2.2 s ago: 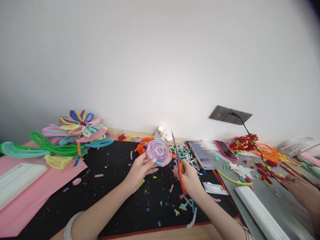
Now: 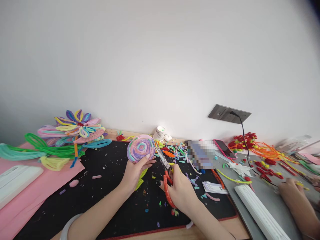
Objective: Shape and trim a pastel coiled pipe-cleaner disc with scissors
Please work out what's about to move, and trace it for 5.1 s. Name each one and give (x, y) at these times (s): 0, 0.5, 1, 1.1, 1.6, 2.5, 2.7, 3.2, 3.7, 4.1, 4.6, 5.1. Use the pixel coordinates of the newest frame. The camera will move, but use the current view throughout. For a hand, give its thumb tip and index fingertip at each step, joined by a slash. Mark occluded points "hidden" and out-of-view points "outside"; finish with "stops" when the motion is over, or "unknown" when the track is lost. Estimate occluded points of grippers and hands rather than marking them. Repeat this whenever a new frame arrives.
pastel coiled pipe-cleaner disc: (141, 149) (143, 149) (142, 153) (142, 148) (159, 158) (148, 153) (147, 152) (147, 153) (146, 153) (146, 152) (145, 152) (160, 164)
scissors with red and yellow handles: (166, 167) (165, 168) (165, 167) (166, 167) (180, 160) (171, 166) (170, 166) (169, 166) (168, 164) (167, 164) (168, 163) (178, 153)
left hand: (151, 155)/(151, 153) (153, 156)/(154, 152) (146, 153)/(151, 156) (147, 153)/(151, 158) (162, 166)/(162, 172) (152, 156)/(153, 158) (152, 156)/(153, 158) (153, 156)/(153, 159) (152, 156)/(151, 159) (151, 156)/(149, 159) (150, 155)/(150, 157) (163, 168)/(162, 169)
right hand: (164, 181)/(170, 176) (161, 180)/(168, 176) (162, 180)/(169, 175) (164, 178)/(170, 174) (167, 167)/(171, 164) (171, 174)/(176, 172) (171, 174)/(176, 173) (170, 173)/(175, 172) (167, 170)/(173, 169) (164, 169)/(173, 169) (165, 169)/(173, 169) (169, 161)/(176, 162)

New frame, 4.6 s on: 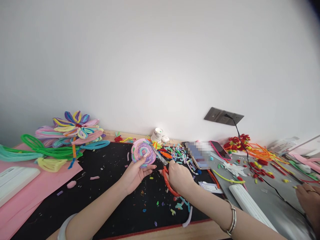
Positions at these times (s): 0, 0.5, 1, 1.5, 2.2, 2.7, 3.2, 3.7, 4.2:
pastel coiled pipe-cleaner disc: (143, 153) (158, 164) (161, 162) (162, 161) (160, 163) (162, 162) (160, 158) (157, 159) (159, 156)
scissors with red and yellow handles: (166, 164) (175, 154) (180, 156) (183, 156) (180, 156) (183, 157) (181, 157) (179, 158) (181, 156)
left hand: (148, 155)/(148, 157) (161, 169)/(160, 169) (158, 163)/(154, 167) (157, 163)/(154, 165) (157, 163)/(154, 167) (159, 167)/(156, 171) (158, 162)/(153, 168) (158, 166)/(153, 173) (154, 159)/(154, 171)
right hand: (162, 170)/(171, 170) (166, 161)/(173, 163) (169, 158)/(174, 160) (171, 157)/(176, 162) (169, 159)/(174, 163) (170, 158)/(174, 162) (169, 158)/(172, 162) (166, 161)/(171, 163) (168, 159)/(173, 162)

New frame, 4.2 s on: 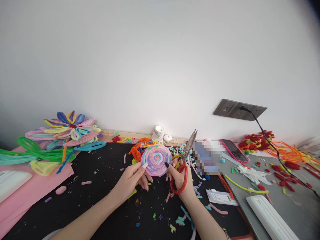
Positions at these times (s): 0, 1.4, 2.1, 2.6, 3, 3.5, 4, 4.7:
pastel coiled pipe-cleaner disc: (157, 160) (141, 153) (140, 154) (139, 154) (138, 153) (140, 154) (149, 161) (154, 167)
scissors with red and yellow handles: (183, 160) (155, 174) (154, 175) (152, 175) (152, 176) (154, 176) (175, 163) (180, 160)
left hand: (150, 164)/(150, 177) (138, 159)/(139, 169) (140, 156)/(142, 165) (138, 155)/(139, 166) (138, 156)/(139, 166) (139, 157)/(141, 167) (142, 159)/(145, 164) (146, 161)/(144, 172)
right hand: (168, 163)/(174, 166) (154, 184)/(160, 180) (150, 182)/(158, 181) (150, 182)/(157, 183) (150, 184)/(157, 185) (150, 187)/(158, 183) (166, 163)/(169, 171) (165, 164)/(172, 168)

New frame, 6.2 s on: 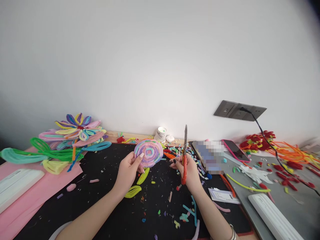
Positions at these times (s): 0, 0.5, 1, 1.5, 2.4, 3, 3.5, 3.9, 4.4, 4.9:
pastel coiled pipe-cleaner disc: (149, 153) (149, 157) (153, 168) (158, 174) (162, 169) (161, 170) (160, 169) (153, 160) (146, 168) (148, 166)
scissors with red and yellow handles: (185, 155) (174, 161) (171, 170) (174, 181) (174, 181) (174, 181) (174, 181) (167, 170) (167, 171) (180, 159)
left hand: (146, 154)/(143, 161) (140, 154)/(137, 165) (145, 157)/(144, 167) (154, 166)/(153, 170) (157, 168)/(153, 173) (150, 163)/(157, 160) (154, 164)/(155, 155) (148, 156)/(152, 154) (143, 154)/(145, 157) (148, 159)/(148, 156)
right hand: (174, 160)/(180, 161) (176, 164)/(178, 163) (170, 173)/(168, 166) (168, 168)/(172, 175) (173, 163)/(177, 173) (180, 161)/(172, 162) (170, 164)/(168, 165) (175, 168)/(174, 165) (179, 179)/(177, 173) (177, 162)/(185, 166)

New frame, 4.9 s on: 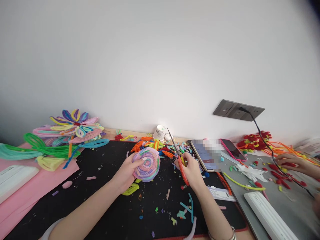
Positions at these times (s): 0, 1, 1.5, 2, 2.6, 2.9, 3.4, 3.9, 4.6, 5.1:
pastel coiled pipe-cleaner disc: (146, 164) (144, 166) (144, 165) (143, 163) (144, 163) (145, 162) (149, 171) (148, 169) (146, 165) (146, 165)
scissors with red and yellow handles: (178, 157) (162, 163) (162, 164) (162, 167) (163, 168) (170, 165) (175, 163) (170, 164) (164, 165) (165, 166)
left hand: (147, 157)/(146, 154) (146, 160)/(147, 161) (146, 161)/(148, 158) (143, 161)/(147, 159) (143, 161)/(147, 157) (143, 160)/(146, 154) (147, 160)/(148, 155) (148, 157)/(146, 153) (143, 153)/(140, 150) (143, 155)/(142, 153)
right hand: (176, 160)/(183, 164) (162, 173)/(169, 163) (161, 174)/(169, 165) (159, 174)/(169, 175) (159, 174)/(171, 178) (164, 167)/(175, 174) (161, 171)/(171, 171) unknown

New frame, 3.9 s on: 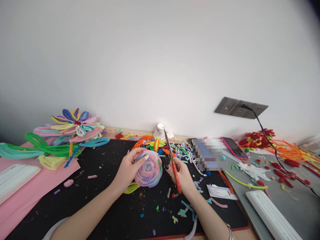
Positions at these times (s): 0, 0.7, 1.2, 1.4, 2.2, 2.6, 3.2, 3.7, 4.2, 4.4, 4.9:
pastel coiled pipe-cleaner disc: (149, 168) (146, 164) (147, 164) (147, 166) (148, 167) (150, 175) (154, 160) (148, 159) (146, 162) stops
scissors with red and yellow handles: (171, 163) (165, 164) (166, 165) (166, 165) (167, 166) (171, 162) (179, 158) (174, 158) (169, 160) (169, 161) (170, 163)
left hand: (148, 156)/(146, 152) (143, 152)/(141, 149) (144, 154)/(142, 151) (145, 155)/(143, 153) (147, 155)/(144, 154) (153, 164)/(153, 155) (152, 159)/(153, 152) (146, 155)/(142, 145) (146, 155)/(144, 153) (146, 157)/(144, 157) (147, 158)/(146, 157)

